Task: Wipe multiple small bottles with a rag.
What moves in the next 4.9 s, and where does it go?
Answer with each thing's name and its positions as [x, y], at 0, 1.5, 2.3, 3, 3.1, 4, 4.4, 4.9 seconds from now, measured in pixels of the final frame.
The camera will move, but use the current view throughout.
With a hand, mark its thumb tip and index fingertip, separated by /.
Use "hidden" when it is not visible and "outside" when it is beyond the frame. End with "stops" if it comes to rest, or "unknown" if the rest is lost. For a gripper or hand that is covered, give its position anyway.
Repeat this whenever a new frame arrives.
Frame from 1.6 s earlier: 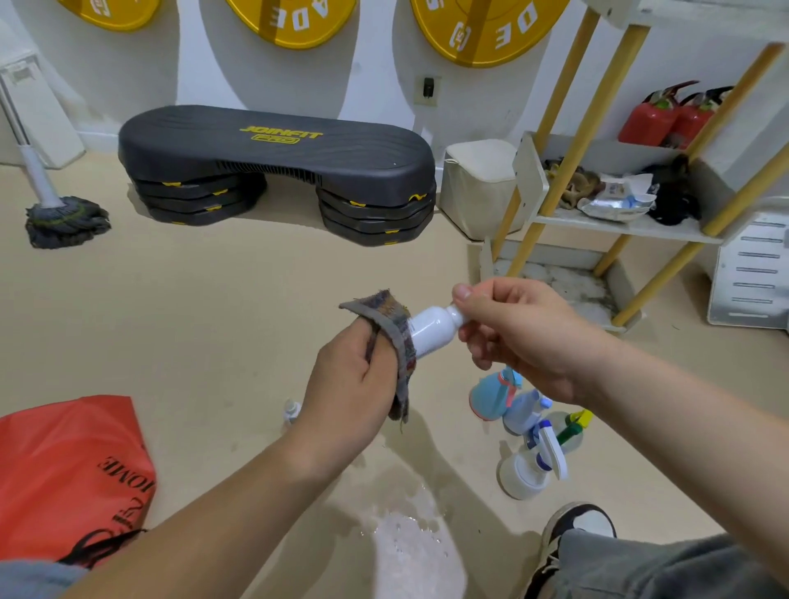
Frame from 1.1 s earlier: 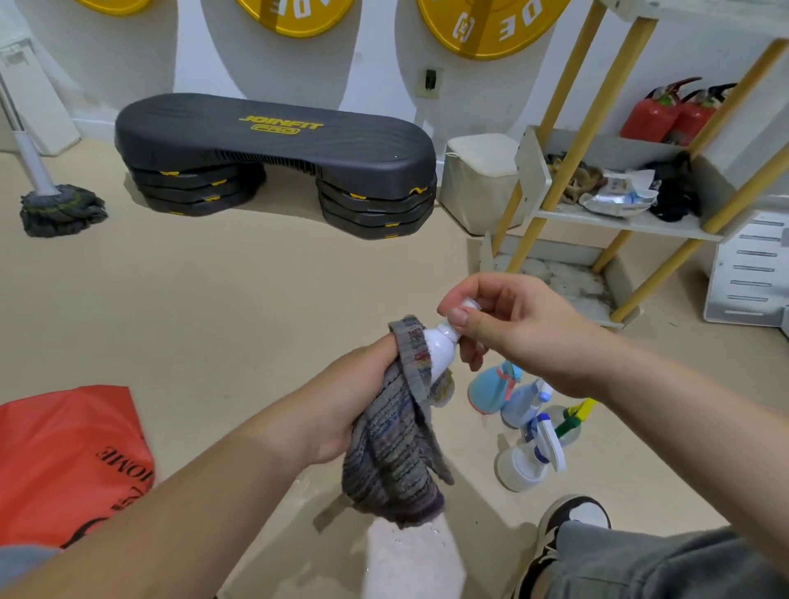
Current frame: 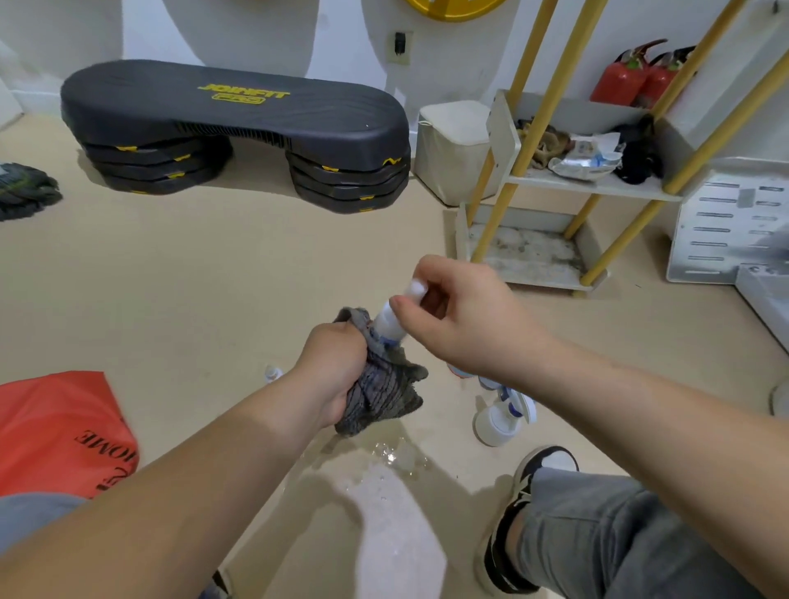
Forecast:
gray striped rag: [376, 377] [284, 456] [303, 441] [356, 310] [369, 303] [430, 267] [434, 345] [427, 334]
small white spray bottle: [391, 321] [469, 395] stops
small white spray bottle with blue and red label: hidden [296, 395] [303, 390] [401, 297] [420, 291] [461, 216] [441, 265] [440, 241]
left hand: [373, 328]/[384, 340] [303, 408]/[290, 428] [327, 410]/[301, 407] [361, 293]/[372, 292] [375, 258]/[386, 244] [445, 299]/[448, 234] [431, 237]/[462, 278] [393, 240]/[434, 268]
right hand: [401, 297]/[429, 309] [354, 397]/[359, 395] [309, 382]/[311, 385] [409, 252]/[417, 271] [424, 238]/[432, 261] [435, 226]/[427, 245] [447, 225]/[434, 228] [451, 219]/[449, 233]

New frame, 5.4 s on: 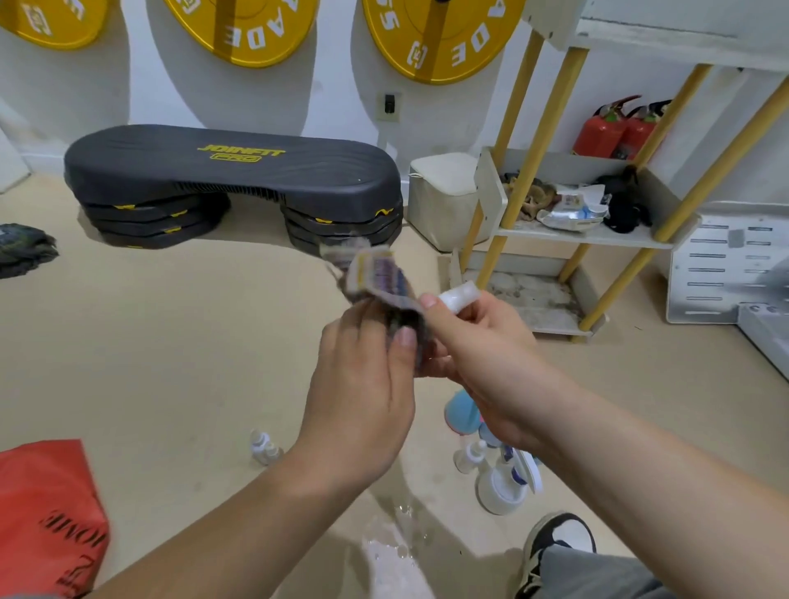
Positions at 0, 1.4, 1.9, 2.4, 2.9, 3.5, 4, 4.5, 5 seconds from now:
gray striped rag: [382, 287] [380, 316] [387, 386] [398, 443] [397, 331] [421, 345] [424, 406] [405, 296] [403, 303]
small white spray bottle with blue and red label: [446, 305] [441, 316] [420, 338] [411, 353] [419, 360] [459, 320] [442, 318] [457, 302] [443, 413]
left hand: [407, 331]/[408, 319] [407, 353]/[420, 341] [386, 353]/[406, 364] [388, 317]/[420, 350] [405, 324]/[405, 363] [440, 352]/[439, 372] [419, 319]/[443, 329] [429, 354]/[429, 355] [426, 372]/[416, 390]
right hand: [423, 300]/[428, 327] [418, 305]/[421, 323] [410, 327]/[414, 314] [431, 314]/[420, 339] [416, 319]/[421, 342] [434, 323]/[447, 332] [448, 298]/[442, 308] [427, 314]/[450, 324] [429, 346]/[420, 354]

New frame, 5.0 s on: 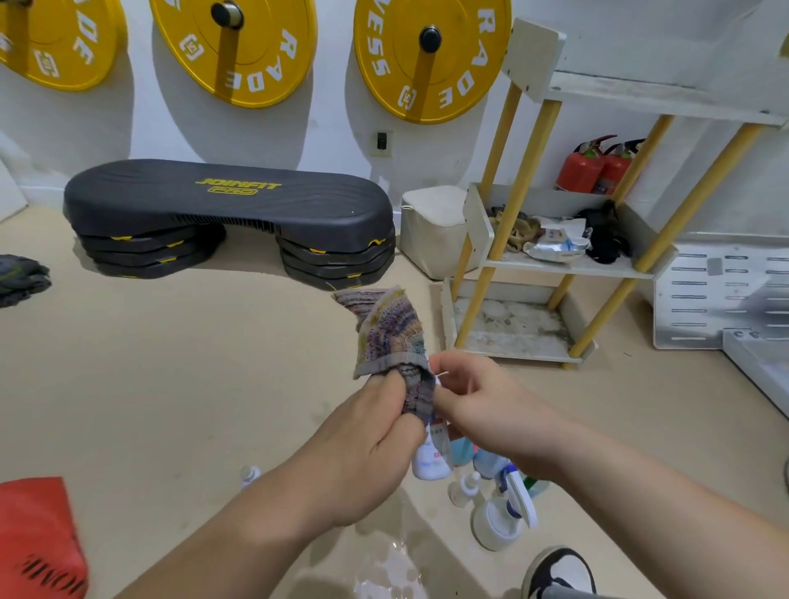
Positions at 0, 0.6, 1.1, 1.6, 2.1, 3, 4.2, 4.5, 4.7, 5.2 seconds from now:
gray striped rag: [392, 340] [387, 432] [399, 388] [375, 389] [362, 375] [440, 471] [327, 507] [274, 560] [260, 560] [259, 526]
small white spray bottle with blue and red label: [430, 451] [435, 479] [448, 433] [436, 447] [441, 423] [429, 382] [423, 445] [419, 458] stops
small clear spray bottle with purple label: [265, 491] [265, 491] [265, 491] [265, 491] [265, 491] [265, 491] [265, 491] [265, 491] [265, 491] [298, 464]
left hand: [415, 408]/[406, 425] [396, 365]/[374, 403] [390, 368]/[386, 389] [377, 362]/[370, 391] [353, 335]/[371, 355] [402, 370]/[447, 392] [310, 433]/[320, 477] [290, 512]/[282, 526] [263, 512]/[258, 527] [258, 480]/[251, 496]
right hand: [418, 381]/[410, 389] [399, 447]/[404, 446] [409, 410]/[406, 405] [394, 413]/[403, 406] [416, 401]/[423, 390] [434, 349]/[437, 345] [427, 433]/[424, 433] [427, 447]/[428, 443] [417, 442]/[428, 431] [348, 472]/[349, 479]

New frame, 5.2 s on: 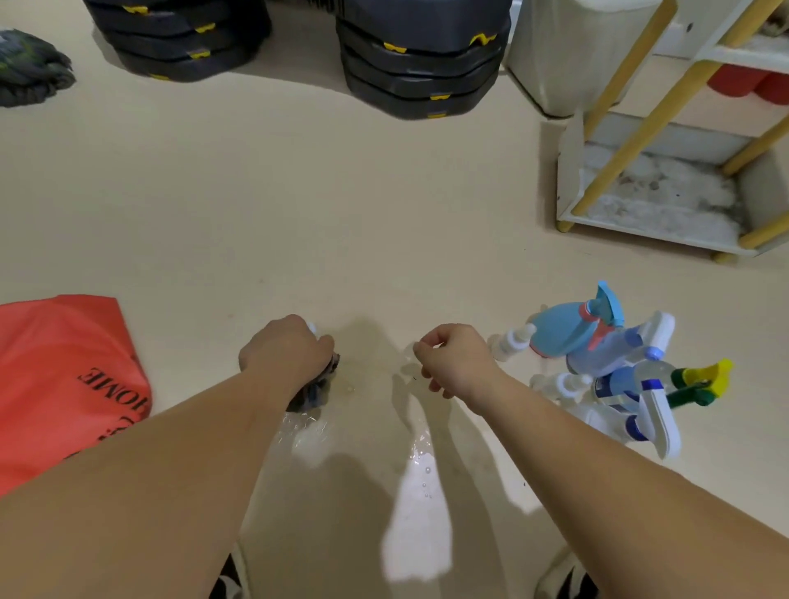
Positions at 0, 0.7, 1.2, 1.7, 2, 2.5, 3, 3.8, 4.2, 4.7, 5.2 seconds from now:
gray striped rag: [316, 388] [414, 340] [463, 393] [464, 347] [603, 249] [585, 299] [578, 280] [574, 295] [555, 352] [547, 438] [627, 264]
small clear spray bottle with purple label: [373, 328] [472, 288] outside [750, 277] [729, 347] [760, 442] [748, 436] [678, 361] [619, 263] [617, 329] outside
left hand: [314, 339]/[306, 354] [457, 259]/[412, 291] [562, 238]/[560, 296] [472, 204]/[501, 263] [671, 198]/[659, 206] [585, 204]/[665, 171] [573, 183]/[641, 182] [559, 183]/[633, 198] [536, 212]/[641, 242] [559, 243]/[578, 306] [643, 287]/[703, 262]
right hand: [423, 348]/[423, 355] [470, 336]/[468, 307] [698, 318]/[667, 297] [675, 288]/[650, 278] [638, 329]/[598, 320] [639, 340]/[578, 325] [645, 347]/[581, 332] [600, 293]/[604, 299] [560, 298]/[568, 252] [694, 186]/[619, 195] [662, 157]/[688, 207]

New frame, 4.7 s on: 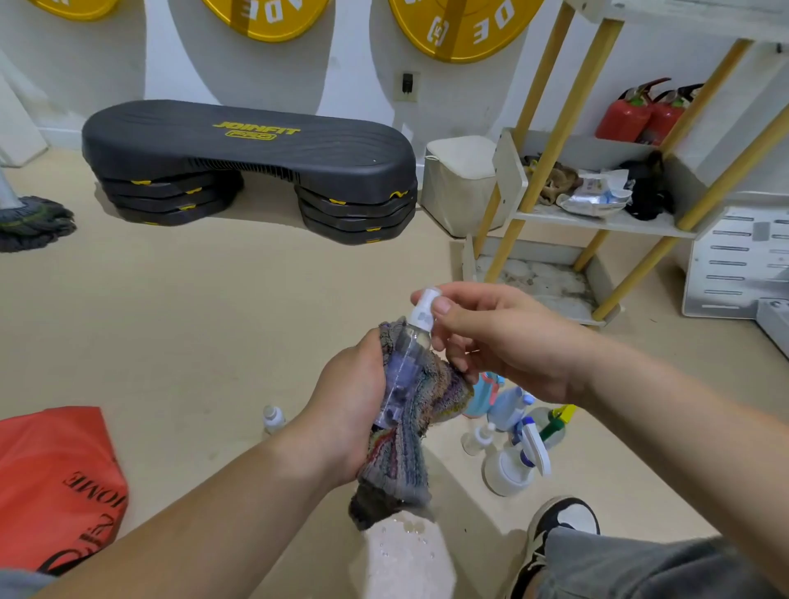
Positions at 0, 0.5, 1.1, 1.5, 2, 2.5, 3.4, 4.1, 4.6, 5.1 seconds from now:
gray striped rag: [404, 426] [418, 340] [417, 406] [415, 410] [418, 365] [421, 343] [411, 420] [425, 402] [418, 427] [413, 419]
small clear spray bottle with purple label: [404, 364] [442, 304] [454, 325] [436, 349] [450, 302] [444, 302] [427, 339] [426, 365] [423, 363] [427, 340]
left hand: [399, 334]/[411, 361] [425, 349]/[443, 337] [426, 342]/[437, 366] [423, 341]/[436, 369] [424, 333]/[441, 342] [434, 310]/[404, 307] [440, 347]/[437, 373] [423, 321]/[441, 346] [442, 340]/[438, 368] [407, 344]/[427, 375]
right hand: [431, 311]/[415, 313] [423, 300]/[445, 315] [455, 290]/[448, 316] [456, 306]/[443, 312] [443, 319]/[447, 318] [443, 321]/[427, 323] [456, 306]/[436, 292] [454, 308]/[437, 318] [456, 308]/[445, 314] [460, 317]/[448, 309]

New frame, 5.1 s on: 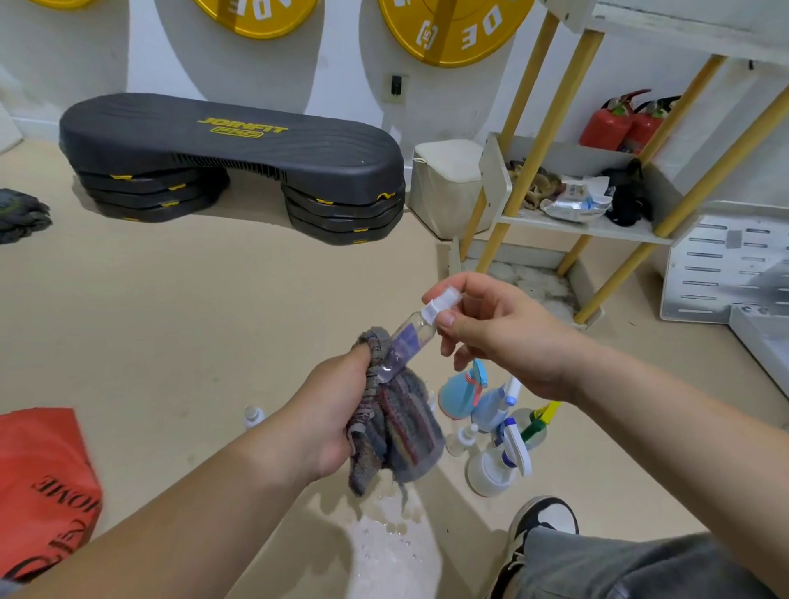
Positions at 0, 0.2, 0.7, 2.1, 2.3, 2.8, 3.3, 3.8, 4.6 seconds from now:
gray striped rag: [394, 420] [388, 404] [385, 434] [258, 507] [256, 505] [250, 471] [253, 465] [297, 448] [315, 482]
small clear spray bottle with purple label: [408, 341] [405, 339] [395, 372] [438, 476] stops
small white bottle with printed label: [254, 417] [254, 417] [254, 417] [254, 417] [254, 417] [254, 417] [257, 428] [340, 423] [386, 379]
left hand: [390, 345]/[409, 376] [373, 345]/[394, 371] [389, 362]/[387, 393] [264, 464]/[257, 480] [260, 462]/[253, 456] [253, 410]/[247, 406] [243, 431]/[244, 438] [330, 385]/[322, 404] [380, 407]/[362, 408]
right hand: [442, 318]/[430, 310] [437, 323]/[425, 315] [413, 356]/[412, 358] [446, 466]/[452, 448] [425, 447]/[432, 432] [341, 442]/[341, 437] [341, 466]/[341, 469] [337, 439]/[340, 413] [363, 393]/[388, 369]

